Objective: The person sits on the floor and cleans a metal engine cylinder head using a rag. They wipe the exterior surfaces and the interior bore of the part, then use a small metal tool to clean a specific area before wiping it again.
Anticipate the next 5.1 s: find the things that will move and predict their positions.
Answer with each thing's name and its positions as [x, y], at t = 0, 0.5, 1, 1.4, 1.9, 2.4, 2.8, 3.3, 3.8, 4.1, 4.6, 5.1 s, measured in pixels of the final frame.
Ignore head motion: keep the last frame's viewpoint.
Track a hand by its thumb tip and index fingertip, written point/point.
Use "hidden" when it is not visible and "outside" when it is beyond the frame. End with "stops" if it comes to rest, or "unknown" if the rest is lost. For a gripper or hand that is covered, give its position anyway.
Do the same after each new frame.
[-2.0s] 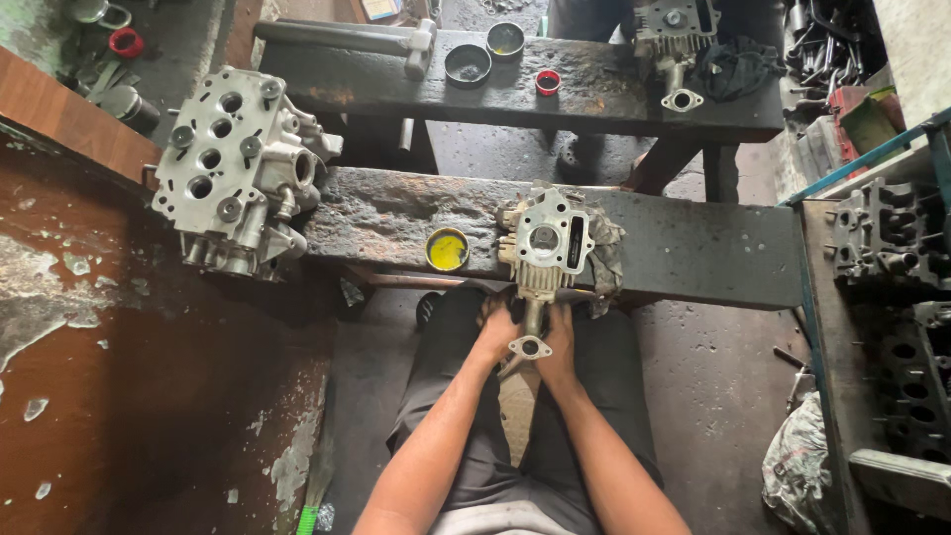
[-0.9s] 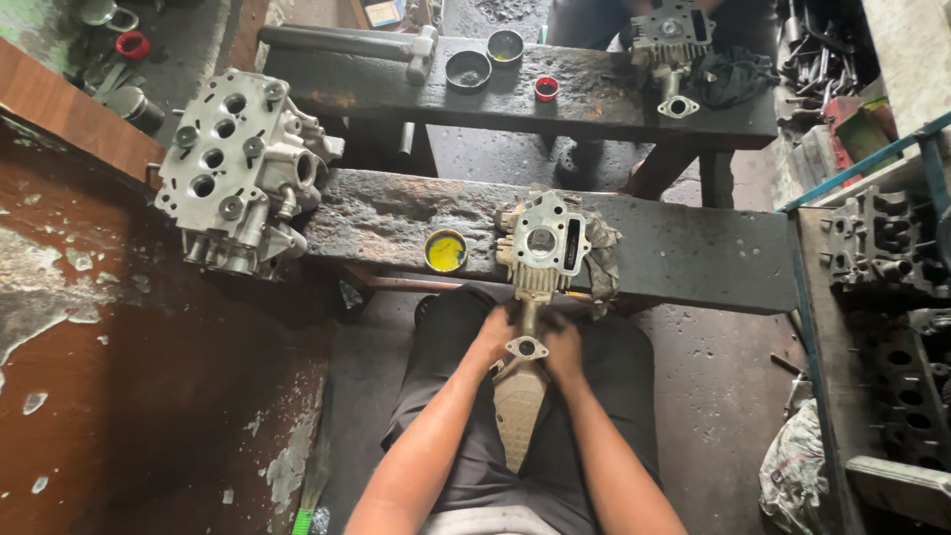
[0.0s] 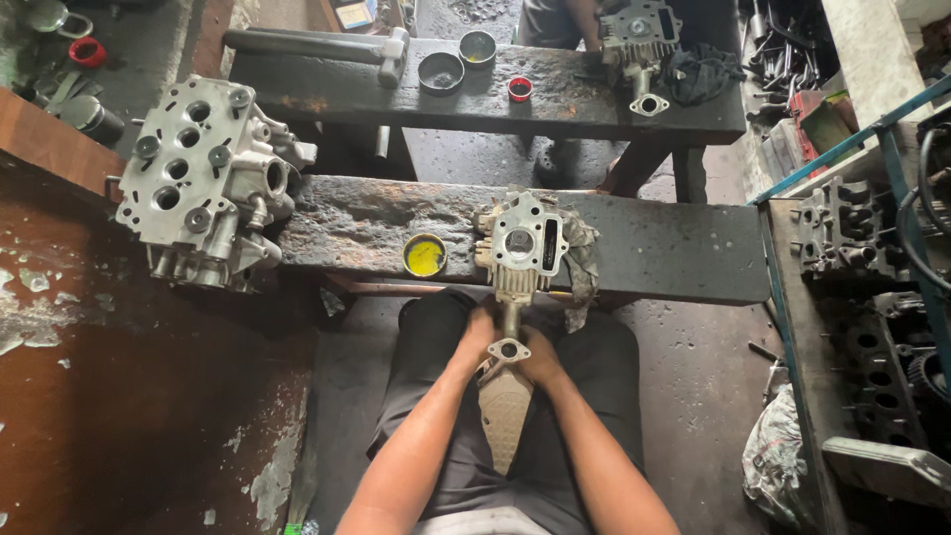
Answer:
left hand: [515, 328]/[506, 305] [514, 326]/[505, 308] [493, 312]/[482, 294] [482, 307]/[456, 288] [480, 307]/[449, 290] [481, 306]/[454, 291] [484, 307]/[470, 292] [489, 292]/[508, 295] [495, 320]/[507, 321] [506, 372]/[513, 371] [488, 347]/[478, 339] [547, 292]/[527, 241]
right hand: [499, 351]/[511, 336] [499, 345]/[507, 325] [493, 343]/[502, 314] [498, 340]/[504, 317] [503, 339]/[517, 315] [504, 335]/[514, 315] [500, 343]/[518, 313] [472, 325]/[484, 312] [471, 329]/[475, 325] [512, 305]/[509, 308] [509, 317]/[503, 306] [510, 310]/[509, 297]

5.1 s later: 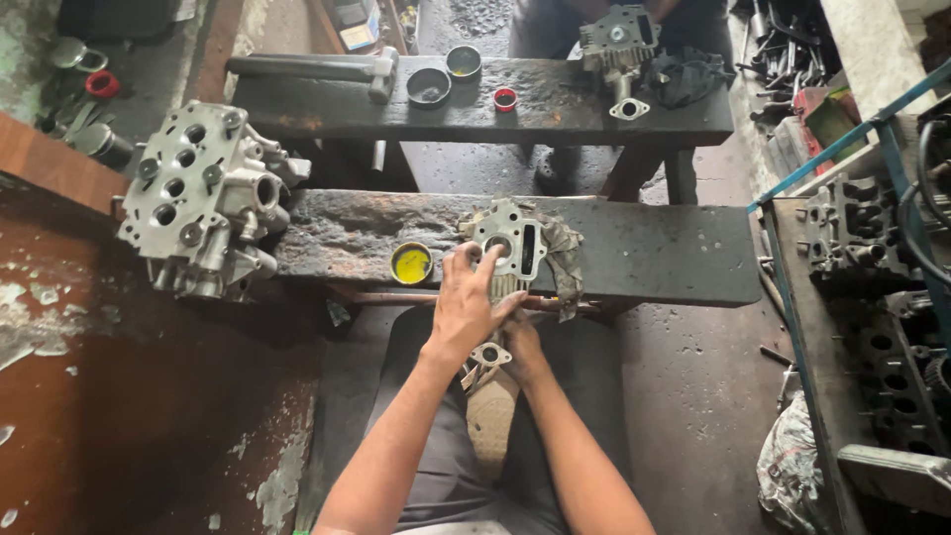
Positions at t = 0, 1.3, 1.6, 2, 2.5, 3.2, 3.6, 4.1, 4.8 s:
small finned cylinder head with intake pipe: [505, 250] [504, 247] [505, 248] [505, 249] [504, 250] [506, 250] [505, 250] [483, 261] [483, 261]
left hand: [521, 299]/[500, 249] [514, 301]/[499, 264] [514, 301]/[498, 267] [515, 301]/[499, 266] [515, 303]/[501, 269] [516, 304]/[502, 269] [515, 304]/[501, 266] [477, 322]/[498, 323] [491, 349]/[500, 343]
right hand: [498, 318]/[497, 304] [502, 304]/[496, 297] [499, 315]/[496, 297] [501, 309]/[499, 297] [505, 307]/[497, 302] [510, 300]/[497, 301] [509, 311]/[503, 310] [490, 330]/[483, 331] [506, 315]/[501, 315]

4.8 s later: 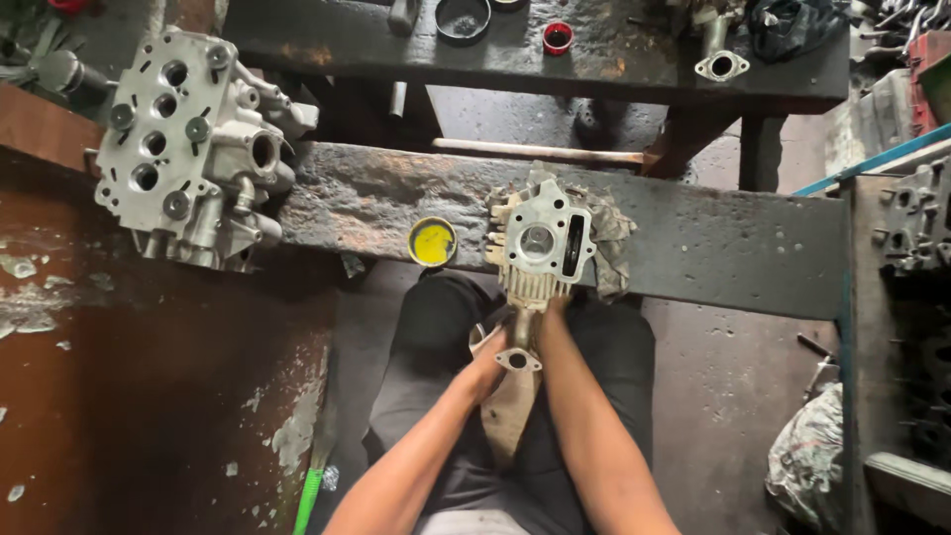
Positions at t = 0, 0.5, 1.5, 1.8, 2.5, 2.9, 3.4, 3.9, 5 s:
left hand: [515, 321]/[525, 313] [508, 316]/[523, 317] [498, 296]/[517, 303] [500, 315]/[520, 321] [502, 296]/[513, 292] [504, 294]/[517, 290] [502, 297]/[513, 293] [508, 346]/[524, 345] [520, 299]/[531, 309]
right hand: [533, 281]/[526, 280] [527, 290]/[521, 288] [492, 315]/[488, 312] [528, 283]/[523, 282] [479, 322]/[475, 318] [483, 317]/[480, 313] [482, 319]/[480, 314] [547, 285]/[540, 282] [528, 351]/[543, 323]

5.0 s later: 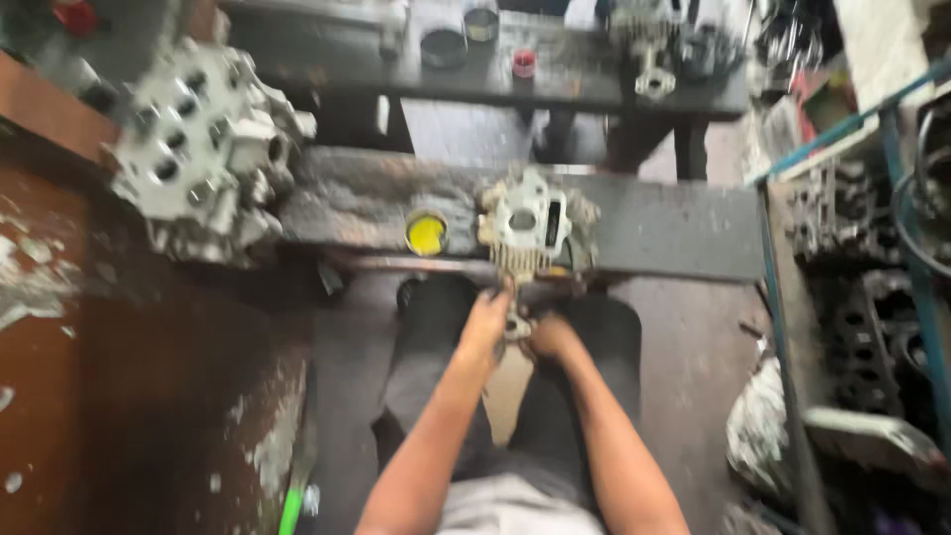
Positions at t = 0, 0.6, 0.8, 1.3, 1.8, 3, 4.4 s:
dirty grey rag: [581, 230] [581, 230] [581, 230] [599, 187] [691, 363] [621, 368] [538, 231]
thin dark rubber hose: hidden [634, 231] [612, 194] [626, 219] stops
left hand: [506, 279]/[514, 291] [503, 288]/[510, 296] [504, 291]/[510, 296] [503, 292]/[510, 297] [510, 281]/[501, 284] [488, 263]/[502, 271] [506, 285]/[514, 264]
right hand: [510, 339]/[521, 314] [648, 260]/[660, 263] [607, 224]/[619, 212] [643, 178]/[652, 187] [732, 348]/[767, 336] [599, 319]/[592, 303] [527, 253]/[534, 251]

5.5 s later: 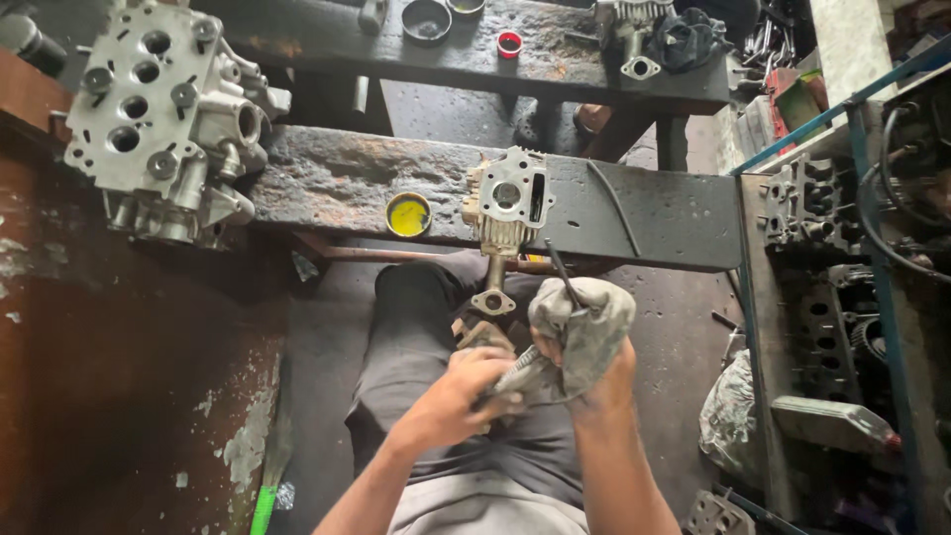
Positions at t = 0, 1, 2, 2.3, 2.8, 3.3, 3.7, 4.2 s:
dirty grey rag: [572, 330] [515, 384] [546, 396] [544, 409] [565, 377] [559, 392] [546, 417] [550, 387]
small metal engine valve: [559, 267] hidden [526, 372] [544, 392] [554, 389] [551, 384] [546, 388] [524, 367]
left hand: [497, 397]/[502, 364] [446, 327]/[444, 324] [497, 373]/[497, 344] [519, 363]/[530, 371] [535, 366]/[536, 352] [546, 365]/[532, 357] [550, 367]/[545, 351] [555, 373]/[520, 360]
right hand: [578, 300]/[563, 315] [542, 405]/[544, 384] [551, 390]/[526, 382] [541, 379]/[531, 385] [566, 352]/[547, 342] [553, 371]/[526, 367] [546, 385]/[519, 392] [547, 388]/[526, 374]

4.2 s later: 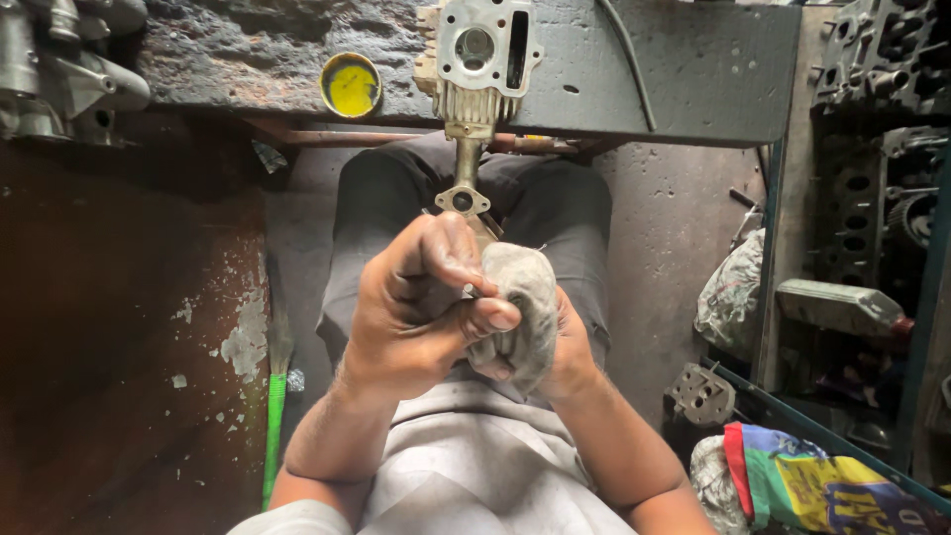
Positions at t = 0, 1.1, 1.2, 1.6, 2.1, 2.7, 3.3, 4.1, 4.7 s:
small finned cylinder head with intake pipe: [478, 56] [478, 56] [478, 56] [478, 56] [478, 56] [478, 56] [497, 67] [534, 111] [563, 106]
dirty grey rag: [517, 312] [505, 318] [501, 324] [518, 294] [572, 298] [562, 295] [582, 264] [606, 154] [535, 232]
small metal engine valve: [478, 293] [479, 276] [484, 266] [556, 232] [574, 164] [588, 107] stops
left hand: [511, 310]/[463, 293] [508, 286]/[461, 273] [515, 284]/[469, 272] [537, 216]/[541, 198] [597, 88]/[606, 85] [572, 255]/[577, 221] [500, 185]/[500, 190] [523, 187]/[514, 171] [540, 184]/[526, 169]
right hand: [513, 313]/[489, 295] [505, 321]/[491, 286] [500, 339]/[489, 284] [527, 296]/[511, 269] [591, 302]/[571, 274] [604, 275]/[557, 261] [659, 272]/[589, 241] [517, 177]/[523, 176] [528, 214]/[522, 215]

